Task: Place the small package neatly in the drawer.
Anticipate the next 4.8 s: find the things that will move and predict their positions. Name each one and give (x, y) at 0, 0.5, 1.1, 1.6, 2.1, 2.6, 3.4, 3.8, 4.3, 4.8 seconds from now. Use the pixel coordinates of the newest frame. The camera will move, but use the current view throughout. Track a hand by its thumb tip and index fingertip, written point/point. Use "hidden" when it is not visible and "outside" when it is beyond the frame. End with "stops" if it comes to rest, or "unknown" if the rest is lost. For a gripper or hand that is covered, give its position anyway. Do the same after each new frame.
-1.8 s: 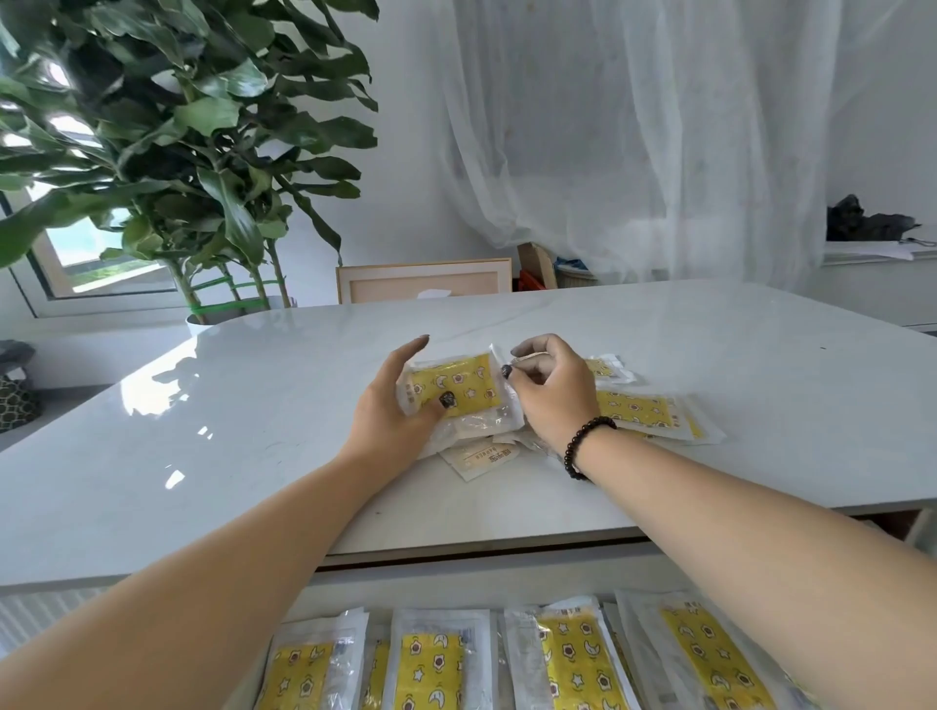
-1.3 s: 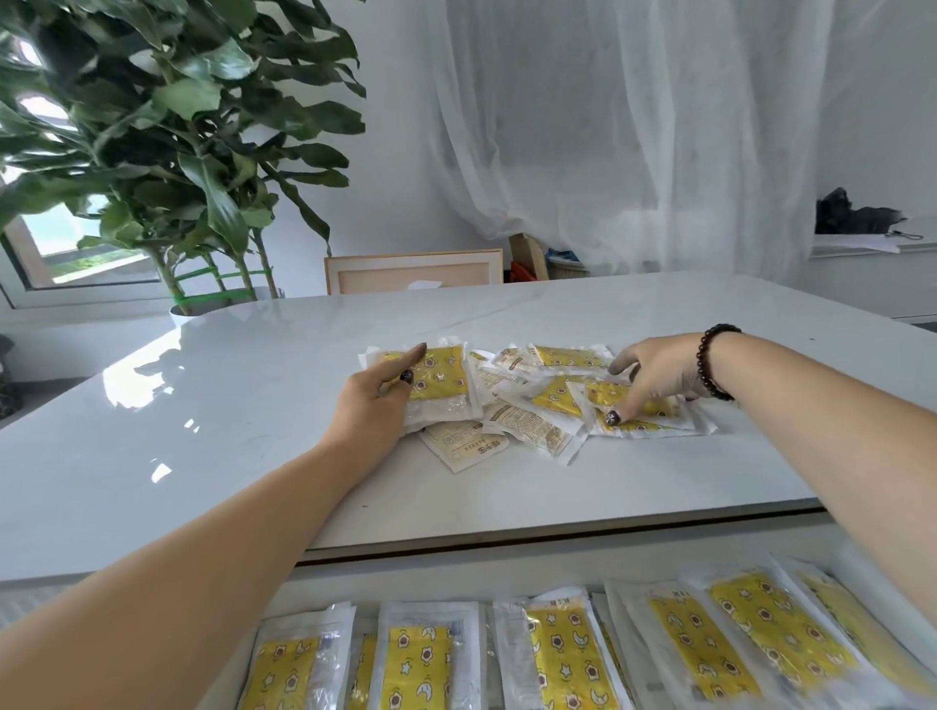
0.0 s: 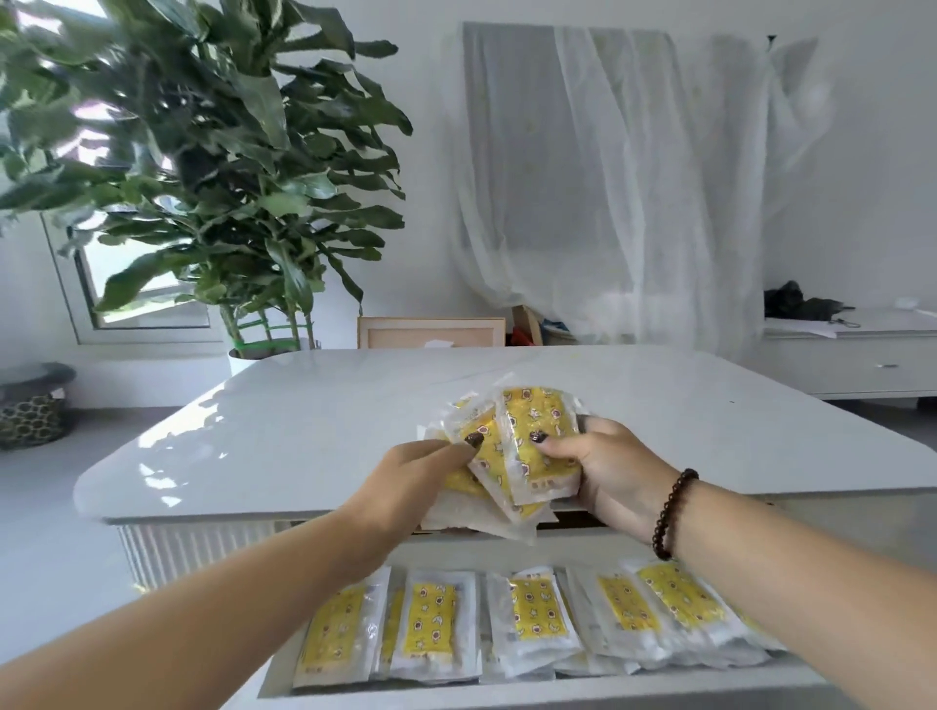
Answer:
small stack of yellow packets: (461, 483) (418, 481) (414, 493) (414, 485) (428, 484) (422, 486) (435, 517) (443, 545) (447, 550) (472, 573)
yellow patterned packet: (537, 438) (572, 432) (475, 468) (471, 484) (493, 501) (480, 519) (484, 496) (484, 552) (520, 563) (736, 578)
left hand: (472, 449)/(486, 473) (396, 452)/(412, 460) (423, 450)/(447, 469) (459, 483)/(463, 472) (477, 503)/(485, 480) (462, 515)/(468, 488) (474, 522)/(478, 504) (466, 562)/(455, 554) (479, 550)/(476, 545) (481, 566)/(494, 569)
right hand: (534, 449)/(525, 431) (566, 445)/(562, 420) (473, 491)/(496, 470) (486, 481)/(482, 477) (520, 451)/(503, 423) (504, 469)/(500, 458) (518, 442)/(529, 417) (520, 528)/(484, 491) (529, 542)/(531, 535) (738, 566)/(763, 569)

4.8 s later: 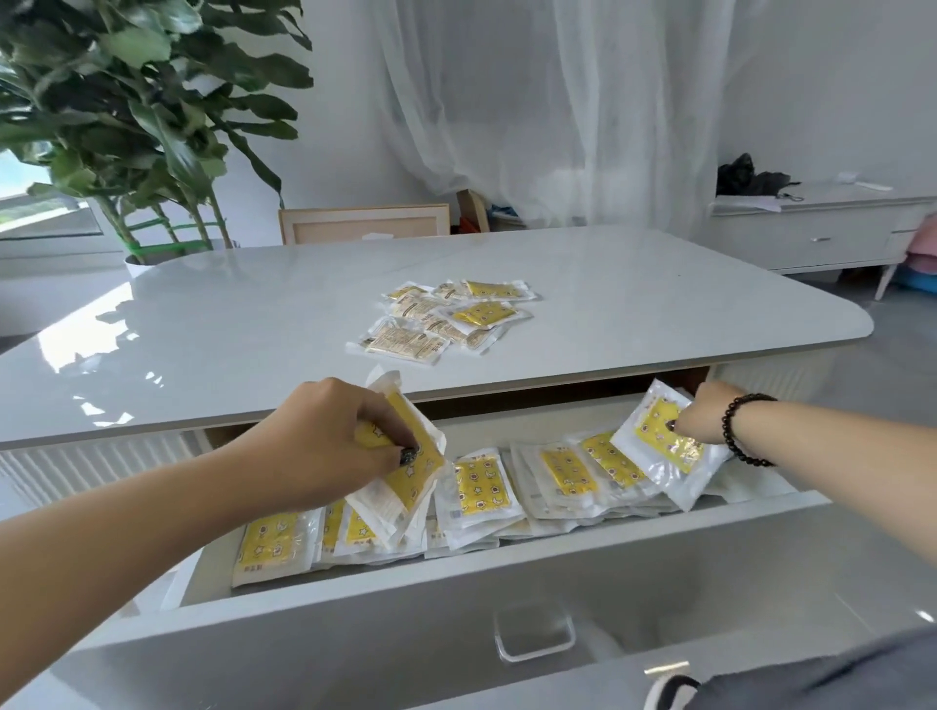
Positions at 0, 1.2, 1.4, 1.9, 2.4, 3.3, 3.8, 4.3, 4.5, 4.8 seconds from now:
small stack of yellow packets: (395, 460) (438, 456) (438, 455) (447, 420) (441, 437) (452, 446) (498, 460) (519, 482) stops
left hand: (406, 451)/(420, 453) (444, 451)/(470, 452) (428, 445)/(462, 423) (433, 412)/(397, 312) (419, 437)/(405, 395) (427, 460)/(420, 434) (461, 478)/(461, 476) (498, 501)/(493, 497) (505, 505)/(498, 503) (495, 496)/(491, 504)
right hand: (673, 427)/(695, 428) (647, 455)/(665, 451) (638, 439)/(666, 448) (484, 432)/(477, 395) (484, 410)/(466, 396) (495, 436)/(493, 423) (515, 456)/(530, 440) (519, 454)/(538, 433) (523, 458)/(532, 444) (527, 454)/(529, 450)

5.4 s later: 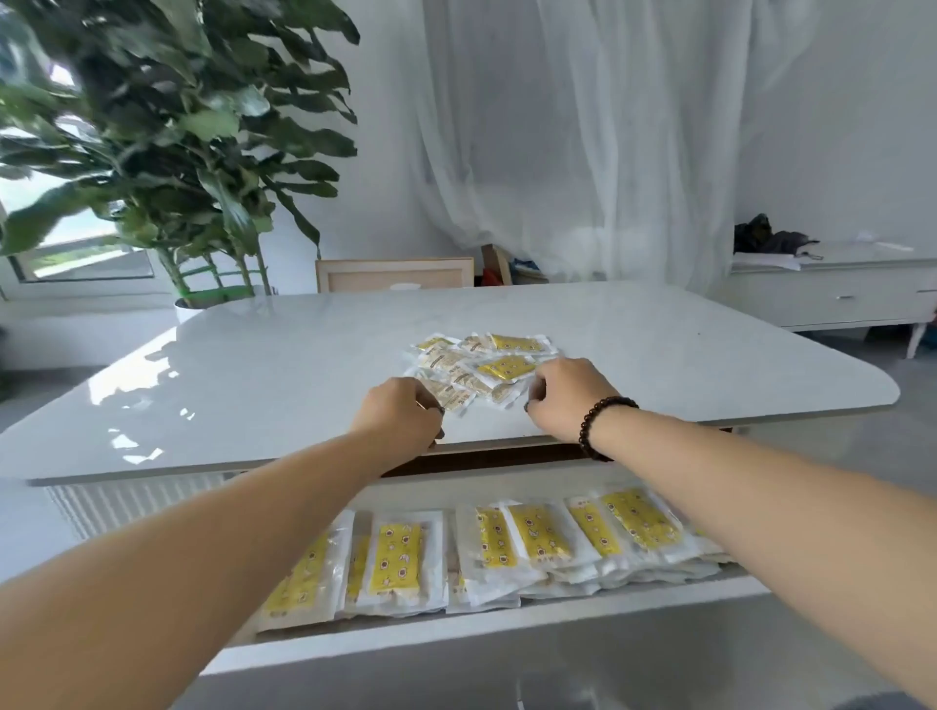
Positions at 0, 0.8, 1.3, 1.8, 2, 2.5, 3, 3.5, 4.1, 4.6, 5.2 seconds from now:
yellow packet with printed white back: (444, 392) (449, 388) (403, 350) (415, 358) (408, 361) (417, 380) (404, 360) (407, 361) (410, 364) (415, 365) (421, 389)
yellow patterned packet: (507, 369) (497, 366) (501, 355) (470, 346) (450, 347) (452, 363) (406, 353) (408, 356) (411, 360) (415, 361) (421, 387)
yellow patterned packet: (517, 344) (517, 344) (517, 344) (517, 344) (517, 344) (517, 344) (517, 344) (517, 344) (517, 343) (495, 388) (496, 360)
left hand: (426, 411)/(441, 414) (445, 395)/(453, 368) (397, 355)/(402, 352) (404, 351)/(407, 348) (403, 351)/(406, 350) (414, 336)/(423, 355) (404, 355)/(380, 341) (402, 353)/(381, 321) (407, 357)/(391, 324) (410, 357)/(395, 325) (408, 392)/(428, 382)
right hand: (540, 404)/(532, 413) (472, 385)/(483, 360) (512, 358)/(504, 353) (481, 364)/(488, 345) (464, 367)/(467, 350) (469, 350)/(473, 335) (495, 357)/(501, 339) (483, 362)/(496, 345) (470, 365)/(499, 341) (499, 378)/(498, 371) (520, 359)/(501, 353)

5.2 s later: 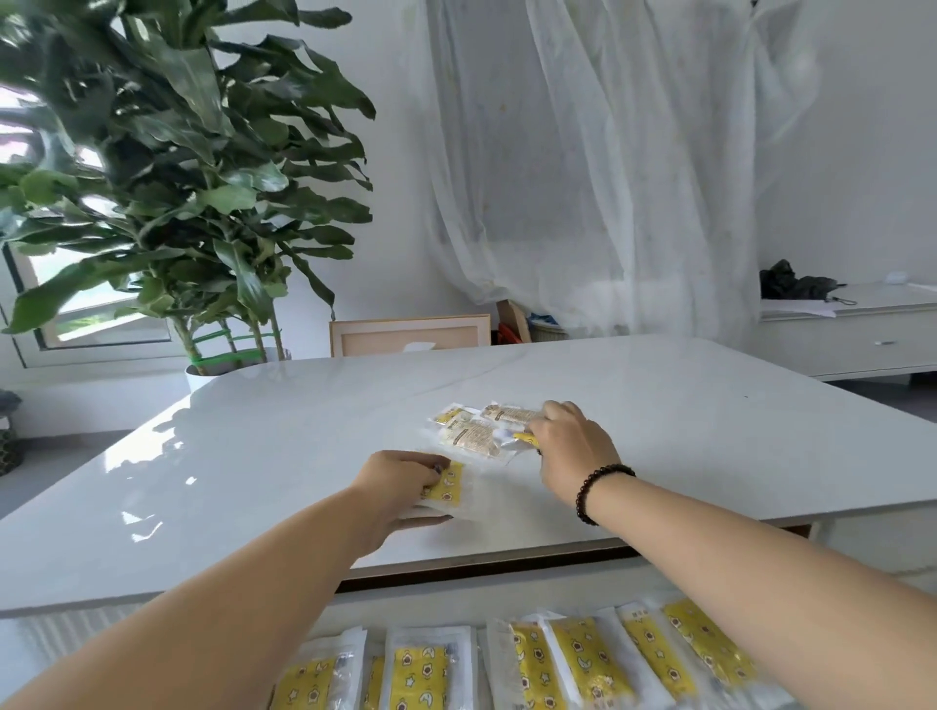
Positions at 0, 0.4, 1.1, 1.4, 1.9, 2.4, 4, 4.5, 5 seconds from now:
yellow packet with printed white back: (444, 485) (425, 508) (392, 541) (376, 562) (379, 537) (387, 600) (385, 689) (340, 629) (346, 636)
yellow patterned packet: (444, 482) (425, 502) (394, 532) (376, 556) (379, 529) (387, 596) (385, 684) (340, 629) (346, 636)
yellow patterned packet: (524, 436) (478, 483) (498, 518) (467, 524) (484, 517) (445, 531) (469, 551) (478, 622) (485, 673)
left hand: (428, 487)/(452, 475) (385, 421)/(451, 482) (371, 499)/(382, 547) (382, 493)/(398, 554) (392, 498)/(406, 529) (436, 549)/(451, 556) (422, 616)/(397, 639) (344, 619)/(371, 618) (357, 624)/(382, 624)
right hand: (556, 442)/(533, 434) (506, 465)/(462, 448) (490, 508)/(477, 500) (450, 586)/(414, 558) (485, 556)/(462, 497) (424, 634)/(428, 479) (471, 545)/(476, 524) unknown

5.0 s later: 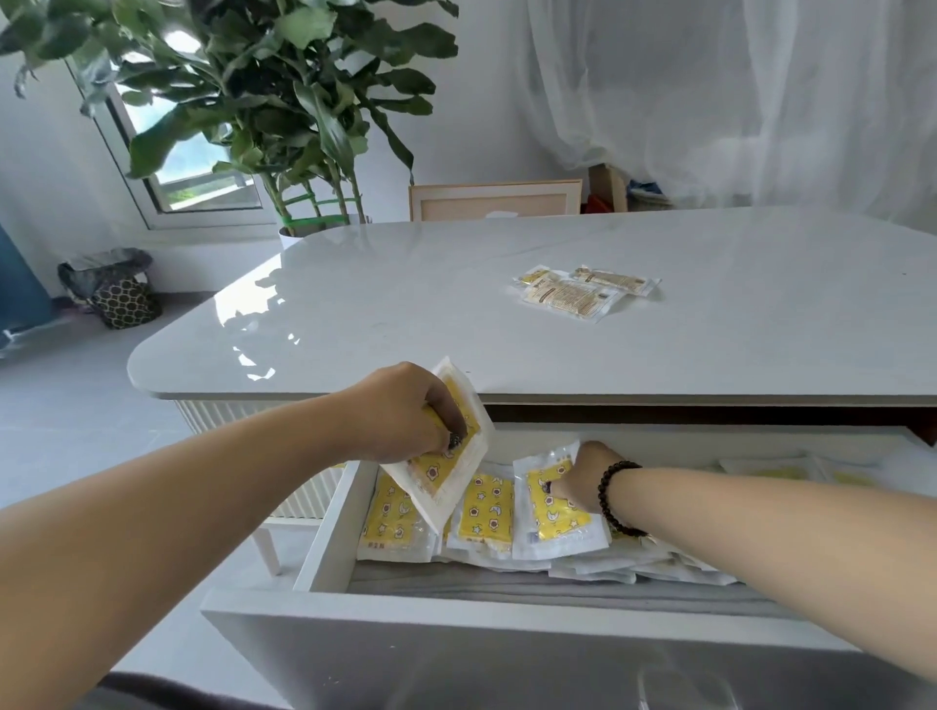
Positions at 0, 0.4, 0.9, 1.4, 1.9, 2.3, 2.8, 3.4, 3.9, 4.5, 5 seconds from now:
yellow packet with printed white back: (441, 442) (453, 438) (512, 385) (634, 390) (738, 489) (712, 500) stops
yellow patterned packet: (441, 442) (453, 438) (512, 385) (634, 390) (738, 489) (712, 500) stops
bunch of yellow packets with printed backs: (581, 291) (581, 291) (581, 291) (581, 291) (581, 291) (581, 291) (581, 291) (581, 291) (566, 287) (562, 306) (565, 334)
left hand: (451, 433)/(474, 434) (454, 423)/(480, 428) (493, 386)/(487, 355) (563, 401)/(559, 366) (571, 438)/(577, 402) (557, 432)/(565, 400) (564, 415)/(571, 379) (537, 345)/(514, 322) (535, 283)/(495, 264) (532, 282)/(504, 247) (520, 332)/(515, 323)
right hand: (549, 483)/(582, 486) (557, 476)/(591, 454) (545, 393)/(545, 398) (647, 404)/(643, 384) (753, 477)/(789, 477) (728, 493)/(752, 461) (728, 467)/(727, 459) (621, 343)/(656, 317) (576, 288)/(609, 262) (552, 322)/(568, 281) (574, 360)/(574, 318)

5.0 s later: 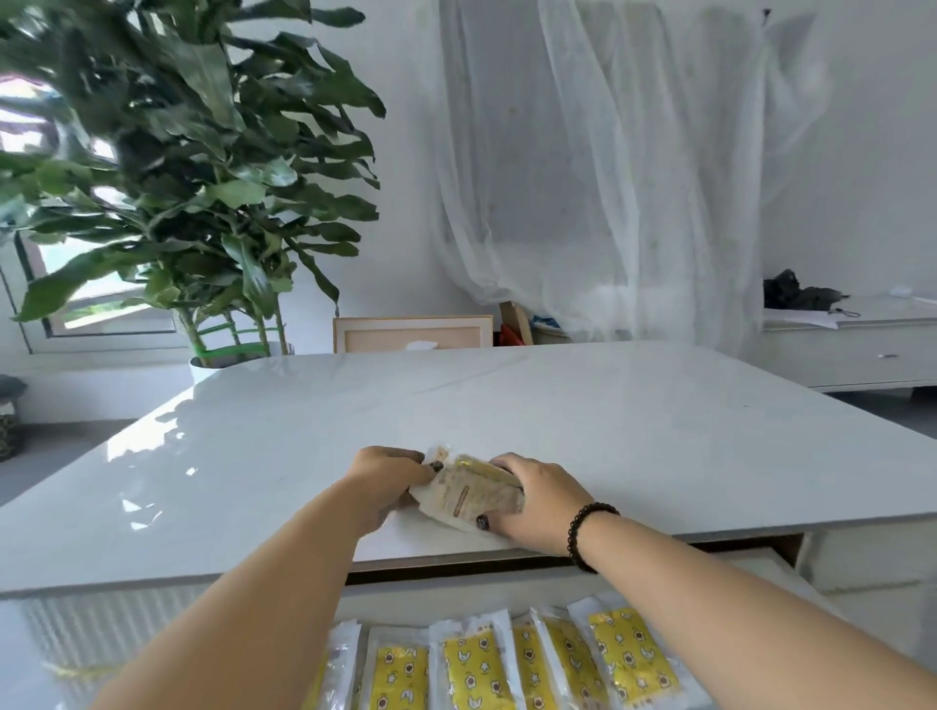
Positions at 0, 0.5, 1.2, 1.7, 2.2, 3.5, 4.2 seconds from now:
bunch of yellow packets with printed backs: (468, 490) (452, 502) (459, 518) (472, 531) (468, 501) (452, 703) (430, 688)
left hand: (430, 483)/(426, 471) (429, 497)/(435, 490) (377, 502)/(400, 502) (393, 501)/(417, 500) (384, 501)/(378, 474) (360, 589)/(356, 556) (369, 616)/(377, 589)
right hand: (480, 513)/(479, 468) (437, 533)/(446, 481) (510, 510)/(501, 505) (488, 522)/(531, 495) (536, 480)/(538, 457) (438, 677)/(472, 667) (455, 651)/(474, 644)

